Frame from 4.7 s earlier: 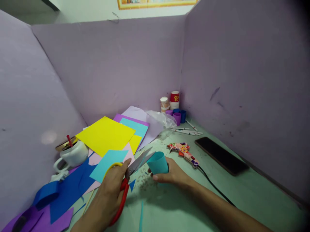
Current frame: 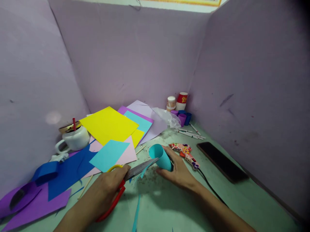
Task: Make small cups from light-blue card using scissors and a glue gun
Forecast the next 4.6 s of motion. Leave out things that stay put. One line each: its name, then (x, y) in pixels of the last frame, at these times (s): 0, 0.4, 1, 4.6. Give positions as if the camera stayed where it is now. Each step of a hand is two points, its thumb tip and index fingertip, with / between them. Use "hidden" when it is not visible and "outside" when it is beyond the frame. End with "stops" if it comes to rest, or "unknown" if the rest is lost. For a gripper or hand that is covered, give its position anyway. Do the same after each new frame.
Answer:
light-blue card tube: (161, 158) (159, 162) (157, 164) (160, 161)
scissors with red and yellow handles: hidden (128, 178) (129, 177) (136, 178)
right hand: (158, 169)/(156, 151) (157, 174)/(154, 160) (156, 177)/(151, 162) (161, 168)/(159, 153)

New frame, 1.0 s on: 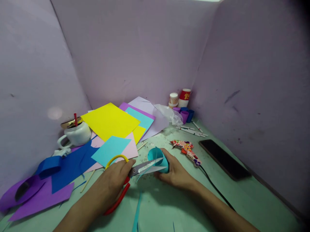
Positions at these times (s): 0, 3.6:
scissors with red and yellow handles: (131, 173) (137, 174)
left hand: (125, 175)/(136, 162) (132, 179)/(140, 168)
right hand: (157, 174)/(153, 158) (162, 165)/(160, 149)

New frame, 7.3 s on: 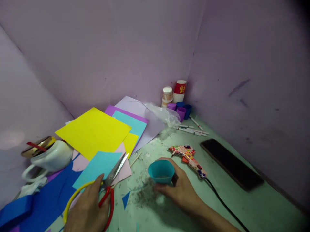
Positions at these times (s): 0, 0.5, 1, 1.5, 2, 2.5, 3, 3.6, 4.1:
light-blue card tube: (161, 173) (160, 196) (149, 210) (157, 192) (152, 199) (143, 215) (147, 227) (155, 225) (155, 215)
left hand: (107, 189)/(103, 175) (144, 212)/(139, 183) (150, 213)/(146, 193) (150, 212)/(134, 180) (136, 212)/(140, 189) (140, 231)/(134, 194) (144, 224)/(144, 199) (124, 203)/(124, 191) (94, 212)/(104, 189)
right hand: (155, 187)/(155, 166) (151, 224)/(150, 194) outside/(146, 197) (160, 193)/(158, 167) (160, 188)/(148, 181) outside/(139, 194) outside/(136, 197) (144, 213)/(142, 197) (150, 206)/(149, 193)

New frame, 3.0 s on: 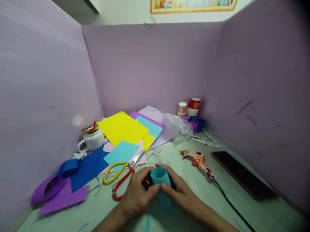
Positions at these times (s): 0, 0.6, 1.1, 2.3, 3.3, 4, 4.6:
light-blue card tube: (162, 187) (167, 188) (168, 182) (169, 188) (179, 175) (178, 176) (183, 177)
scissors with red and yellow handles: (130, 165) (130, 165) (129, 165) (143, 168) (139, 173) (144, 176) (135, 166)
left hand: (160, 184)/(160, 172) (146, 171)/(144, 168) (120, 180)/(126, 168) (158, 178)/(150, 168) (137, 186)/(146, 162) (145, 183)/(148, 167) (134, 172)/(137, 159)
right hand: (158, 188)/(155, 169) (162, 176)/(158, 173) (166, 173)/(163, 171) (162, 183)/(167, 182) (173, 168)/(175, 169) (171, 171)/(172, 170) (178, 181)/(176, 175)

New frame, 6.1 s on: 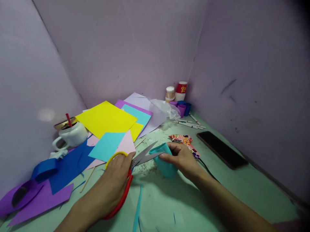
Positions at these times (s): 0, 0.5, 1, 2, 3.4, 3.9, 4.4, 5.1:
light-blue card tube: (165, 160) (164, 162) (165, 163) (161, 168) (161, 170) (162, 170) (157, 169) (154, 185)
scissors with red and yellow handles: (131, 164) (134, 164) (133, 166) hidden (138, 168) (137, 169) (112, 153) (114, 154)
right hand: (158, 158)/(157, 153) (158, 159)/(157, 156) (158, 160)/(156, 157) (156, 163)/(153, 160) (153, 165)/(151, 162) (155, 164)/(152, 161) (155, 163)/(153, 158) (152, 165)/(142, 153)

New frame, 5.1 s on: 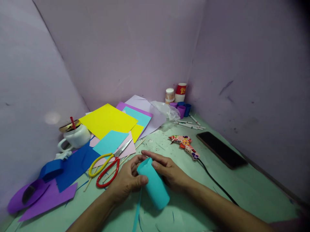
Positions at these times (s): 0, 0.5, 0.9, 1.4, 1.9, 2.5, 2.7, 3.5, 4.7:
light-blue card tube: (153, 184) (149, 169) (144, 158) (156, 174) (151, 163) (147, 157) (136, 150) (145, 162) (149, 165)
left hand: (149, 178)/(149, 160) (153, 176)/(144, 157) (136, 157)/(136, 152) (149, 164)/(154, 176) (154, 171)/(146, 155) (153, 166)/(147, 155) (138, 153)/(135, 156) (142, 156)/(146, 158) (155, 176)/(154, 160)
right hand: (151, 164)/(142, 153) (147, 191)/(141, 157) (159, 182)/(150, 142) (154, 202)/(143, 165) (149, 178)/(144, 159) (149, 178)/(144, 152) (155, 156)/(151, 142) (154, 157)/(155, 151) (153, 172)/(154, 166)

